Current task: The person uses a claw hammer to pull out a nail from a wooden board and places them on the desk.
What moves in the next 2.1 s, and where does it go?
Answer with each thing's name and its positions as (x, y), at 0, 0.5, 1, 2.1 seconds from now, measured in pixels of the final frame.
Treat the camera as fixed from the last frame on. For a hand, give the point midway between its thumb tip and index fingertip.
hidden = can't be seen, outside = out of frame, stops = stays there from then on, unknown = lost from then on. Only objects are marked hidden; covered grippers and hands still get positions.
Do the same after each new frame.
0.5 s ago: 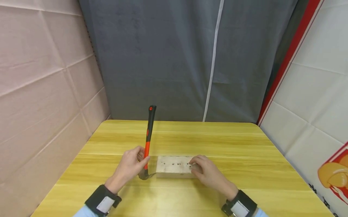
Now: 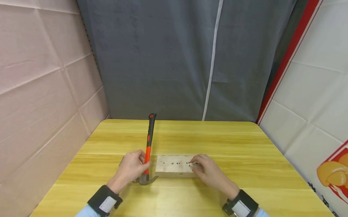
claw hammer with orange and black handle: (148, 149) (149, 156) (147, 160) (149, 163)
left hand: (148, 163) (148, 168) (148, 171) (149, 172)

